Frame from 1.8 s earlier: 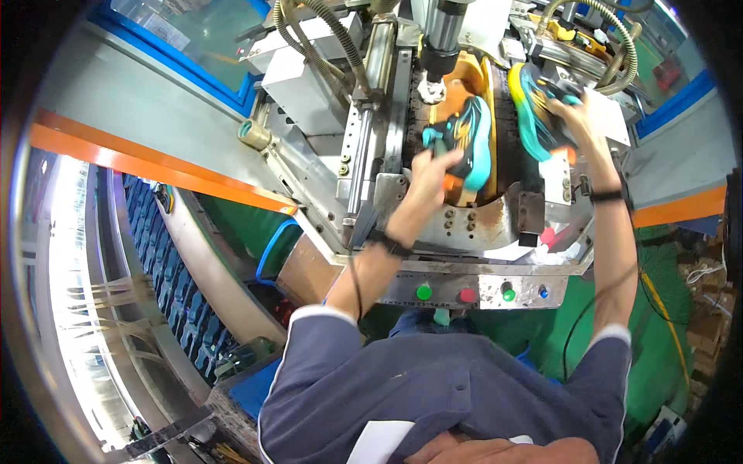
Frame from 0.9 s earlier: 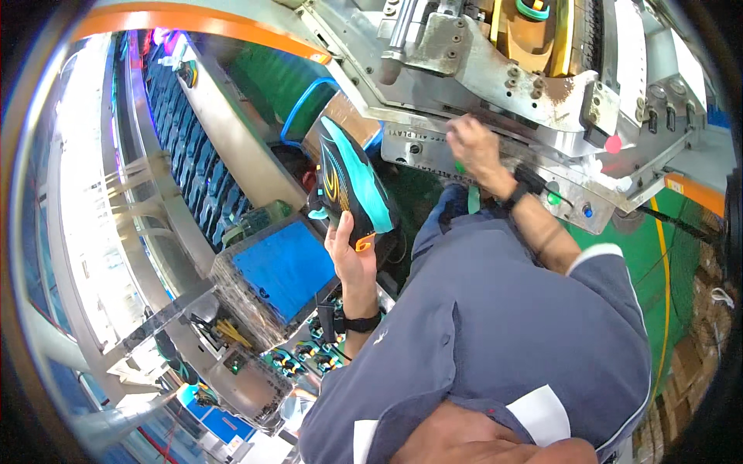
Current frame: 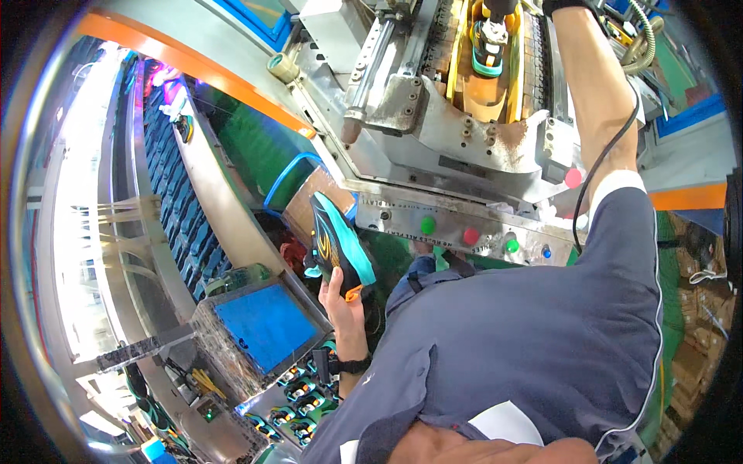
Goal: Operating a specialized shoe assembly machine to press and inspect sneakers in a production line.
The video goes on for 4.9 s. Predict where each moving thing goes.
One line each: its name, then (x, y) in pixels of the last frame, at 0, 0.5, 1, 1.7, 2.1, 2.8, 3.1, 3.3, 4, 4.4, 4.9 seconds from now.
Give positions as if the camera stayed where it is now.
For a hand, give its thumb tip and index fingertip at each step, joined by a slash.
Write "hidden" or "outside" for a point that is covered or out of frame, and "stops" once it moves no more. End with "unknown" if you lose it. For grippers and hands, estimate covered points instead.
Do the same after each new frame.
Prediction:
black sneaker with teal sole: (339, 246) (327, 335) (328, 438) (330, 428) (328, 425) (326, 420) (325, 417) (324, 416) (324, 416) (324, 416) hidden
black sneaker with teal and yellow sole: hidden hidden hidden hidden (180, 443) (166, 424) (158, 412) (164, 399) (227, 330) (231, 343) (223, 350)
left hand: (337, 270)/(334, 259) (352, 324)/(347, 313) (341, 414)/(343, 413) (335, 399)/(338, 410) outside (147, 390)/(144, 393) (134, 421)/(145, 425) (151, 437)/(159, 432) (221, 372)/(213, 376) (223, 372)/(218, 377) (221, 384)/(214, 376)

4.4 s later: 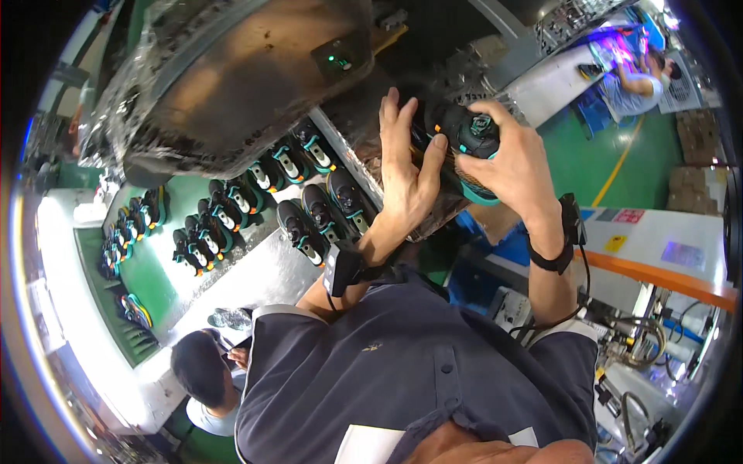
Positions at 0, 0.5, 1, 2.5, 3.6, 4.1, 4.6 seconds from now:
black sneaker with teal and yellow sole: (571, 385) (571, 385) (571, 385) (571, 339) (562, 350) (546, 346) (411, 341)
black sneaker with teal and yellow sole: (459, 145) (449, 123) (553, 401) (567, 375) (570, 384) stops
left hand: (440, 139)/(413, 102) (447, 156)/(440, 119) (551, 391)/(555, 382) (556, 333)/(556, 318) (544, 340)/(547, 328) (520, 342)/(522, 327) (396, 335)/(392, 321)
right hand: (466, 154)/(479, 109) (492, 193)/(535, 165) (542, 414)/(557, 413) (573, 373)/(573, 382) (620, 432)/(620, 439) unknown

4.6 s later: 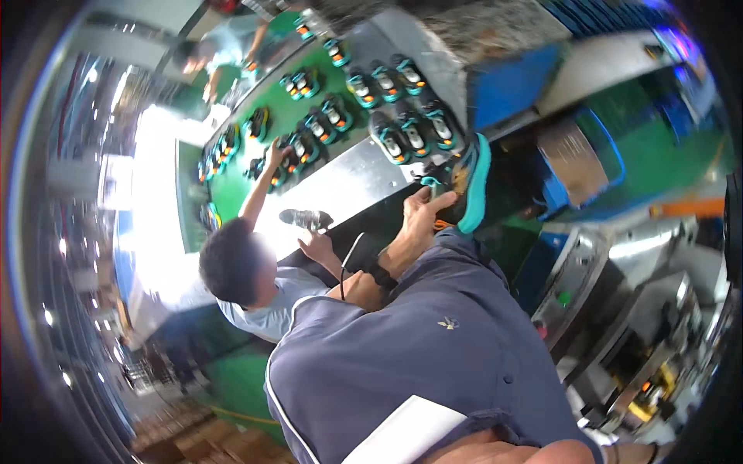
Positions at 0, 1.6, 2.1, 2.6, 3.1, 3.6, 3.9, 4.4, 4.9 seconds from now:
black sneaker with teal and yellow sole: (462, 183) (352, 111) (344, 109) stops
black sneaker with teal and yellow sole: (638, 384) (638, 384) (638, 384) (638, 384) (638, 384) (632, 377) (648, 323) (633, 231) (632, 253)
black sneaker with teal and yellow sole: hidden outside outside (671, 245) (572, 445) (588, 452) (634, 384) (642, 388) (642, 388)
left hand: (451, 195)/(451, 189) (372, 124)/(356, 126) (429, 65)/(451, 61) (658, 233)/(665, 235) (634, 391)/(636, 370) (635, 377)/(633, 375) (649, 303)/(650, 293) (624, 207)/(623, 211) (627, 230)/(624, 232)

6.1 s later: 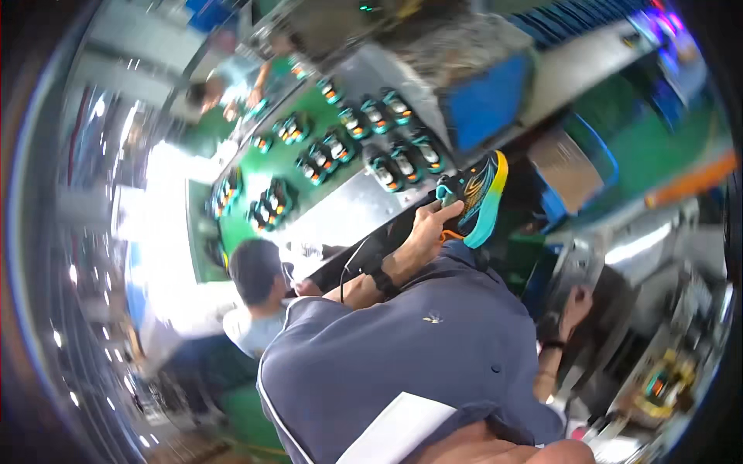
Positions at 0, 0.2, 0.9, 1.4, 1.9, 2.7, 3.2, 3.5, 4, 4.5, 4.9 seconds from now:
black sneaker with teal and yellow sole: (474, 200) (363, 166) (311, 119) (310, 103) hidden hidden hidden hidden hidden hidden hidden
black sneaker with teal and yellow sole: (658, 385) (658, 385) (658, 385) (658, 385) (658, 385) (658, 385) (661, 369) (656, 361) (665, 293) (616, 202) (621, 231)
black sneaker with teal sole: hidden hidden outside outside outside (646, 224) (598, 449) (584, 463) (655, 371) (666, 367) (666, 367)
left hand: (463, 221)/(462, 196) (363, 179)/(366, 178) (313, 119)/(316, 126) (326, 109)/(312, 113) (345, 116)/(346, 113) (623, 214)/(637, 210) (652, 373)/(665, 346) (647, 369)/(659, 350) (644, 268)/(647, 258) (581, 176)/(584, 180) (589, 198)/(593, 200)
right hand: (574, 289)/(580, 283) (610, 234)/(611, 233) outside unknown

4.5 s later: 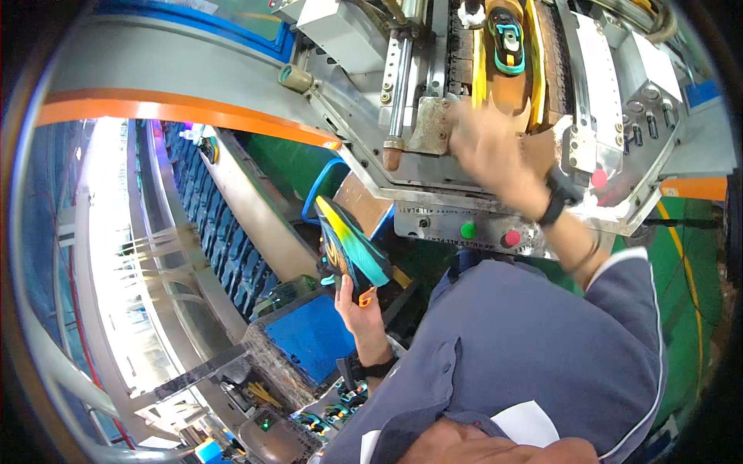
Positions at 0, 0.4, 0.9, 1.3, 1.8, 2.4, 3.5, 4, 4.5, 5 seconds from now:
black sneaker with teal and yellow sole: (351, 246) (383, 251) (360, 331) (374, 418) (348, 447) (345, 449) hidden hidden hidden (342, 441)
black sneaker with teal sole: hidden hidden hidden hidden hidden hidden (239, 448) (216, 424) (244, 389) (263, 372)
left hand: (343, 279)/(346, 269) (357, 282)/(359, 268) (385, 305)/(379, 293) (403, 378)/(401, 371) (365, 422)/(369, 418) (359, 423)/(365, 429) (233, 458)/(246, 460) (222, 425)/(219, 426) (266, 400)/(245, 396) (282, 372)/(257, 372)
right hand: (462, 133)/(459, 115) (453, 218)/(451, 213) (449, 215)/(446, 207) (451, 190)/(448, 183) (279, 304)/(272, 293) (246, 257)/(241, 240) (258, 300)/(254, 288) (256, 321)/(250, 310) (256, 313)/(247, 311) (242, 371)/(234, 362)

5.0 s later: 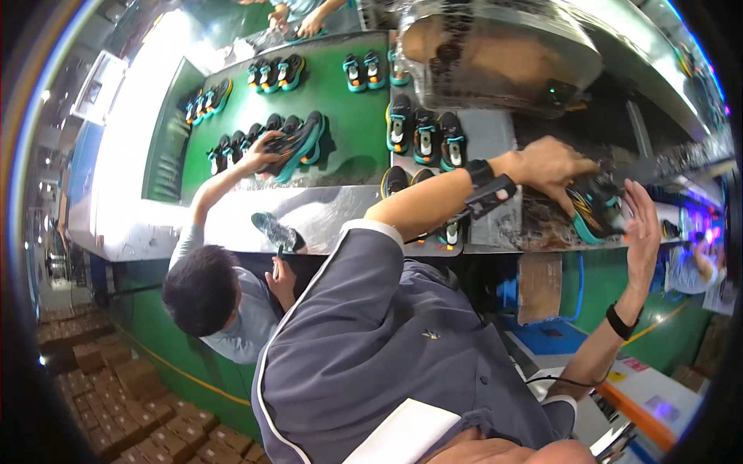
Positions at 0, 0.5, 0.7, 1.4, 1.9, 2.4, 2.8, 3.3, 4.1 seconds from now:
black sneaker with teal sole: outside outside outside outside outside outside (525, 462) (549, 400) (534, 408)
black sneaker with teal sole: (594, 206) (586, 193) (575, 181) (557, 414) outside outside outside outside outside
left hand: (569, 216)/(591, 165) (569, 210)/(586, 170) (546, 186)/(568, 147) (551, 401)/(562, 391) outside outside (524, 450)/(529, 441) (545, 384)/(544, 381) (532, 391)/(532, 388)
right hand: (628, 216)/(631, 185) (589, 208)/(597, 172) (585, 197)/(597, 169) (530, 421)/(551, 435) outside outside outside outside outside

